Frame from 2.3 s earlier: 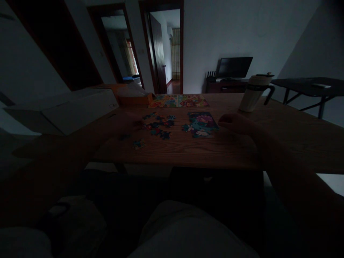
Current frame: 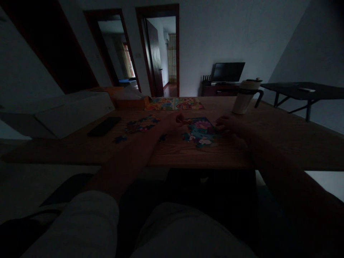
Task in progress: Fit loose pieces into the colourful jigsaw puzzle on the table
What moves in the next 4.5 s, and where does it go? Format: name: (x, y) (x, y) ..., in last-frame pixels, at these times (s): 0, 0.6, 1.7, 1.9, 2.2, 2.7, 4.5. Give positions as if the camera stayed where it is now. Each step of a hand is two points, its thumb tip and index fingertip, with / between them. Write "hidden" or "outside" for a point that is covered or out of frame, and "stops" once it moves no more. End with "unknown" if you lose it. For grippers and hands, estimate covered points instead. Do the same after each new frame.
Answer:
partly assembled floral jigsaw section: (199, 129) (201, 131) (201, 131) (201, 130) (201, 130) (201, 132) (204, 137)
dark multicoloured jigsaw piece: (184, 121) (183, 120) (183, 123) (183, 123) (183, 124) (184, 126) (186, 129)
left hand: (184, 125)/(183, 122) (180, 123)/(182, 123) (185, 126)/(186, 123) (185, 126)/(187, 124) (186, 127)/(187, 125) (184, 130)/(188, 130) (161, 124)/(163, 118)

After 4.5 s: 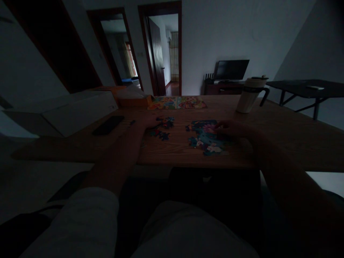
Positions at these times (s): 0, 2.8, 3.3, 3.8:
left hand: (163, 123)/(166, 117) (174, 122)/(174, 122) (127, 112)/(128, 110) unknown

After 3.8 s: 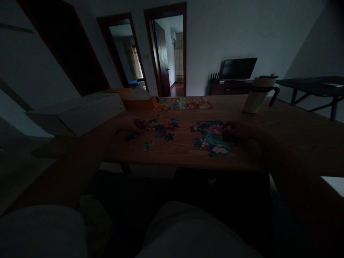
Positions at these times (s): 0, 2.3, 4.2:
partly assembled floral jigsaw section: (213, 137) (204, 134) (205, 127)
right hand: (221, 132)/(221, 132) (214, 127)/(211, 126) unknown

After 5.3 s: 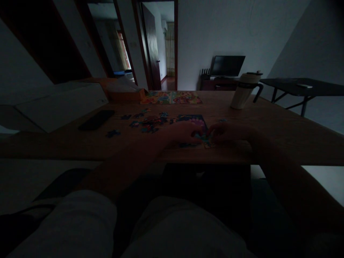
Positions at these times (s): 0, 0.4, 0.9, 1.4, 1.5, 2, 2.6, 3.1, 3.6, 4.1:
left hand: (202, 143)/(203, 138) (206, 148)/(207, 142) (205, 145)/(207, 141) (204, 146)/(205, 145) (202, 149)/(204, 145) (199, 146)/(202, 138) (166, 138)/(173, 122) (179, 136)/(181, 120) unknown
right hand: (213, 143)/(207, 139) (213, 146)/(209, 140) (213, 145)/(211, 141) (212, 145)/(213, 140) (210, 142)/(213, 139) (206, 140)/(213, 139) (213, 120)/(215, 121) (217, 96)/(217, 98) (223, 108)/(222, 109) (211, 116)/(212, 116)

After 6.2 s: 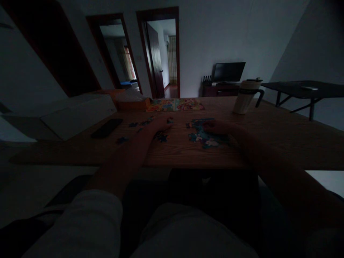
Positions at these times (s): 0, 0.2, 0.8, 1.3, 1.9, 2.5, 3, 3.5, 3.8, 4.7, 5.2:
teal and blue jigsaw piece: (170, 120) (169, 121) (169, 122) (170, 122) (170, 122) (170, 122) (169, 119) (171, 117) (184, 121) (187, 122) (184, 126)
left hand: (172, 125)/(172, 119) (172, 127)/(172, 119) (172, 128)/(173, 121) (173, 129)/(174, 121) (174, 130)/(174, 118) (172, 127)/(176, 119) (169, 122)/(176, 118) (169, 118)/(175, 115) (185, 118)/(186, 114) (186, 128)/(191, 119) (182, 131)/(187, 123)
right hand: (204, 130)/(203, 131) (203, 130)/(202, 131) (203, 130)/(202, 131) (203, 130)/(202, 130) (203, 130)/(202, 130) (203, 130)/(202, 130) (203, 130)/(202, 131) (216, 120)/(215, 120) (216, 124)/(215, 123) (211, 127)/(212, 126) (211, 127)/(212, 126)

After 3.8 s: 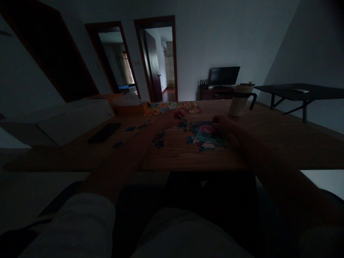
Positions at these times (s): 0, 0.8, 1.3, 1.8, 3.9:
teal and blue jigsaw piece: (182, 124) (185, 125) (182, 128) (182, 128) (171, 125)
left hand: (183, 121)/(184, 117) (184, 131)/(189, 122) (180, 134)/(185, 125) (181, 131)/(184, 126) (144, 136)/(142, 132)

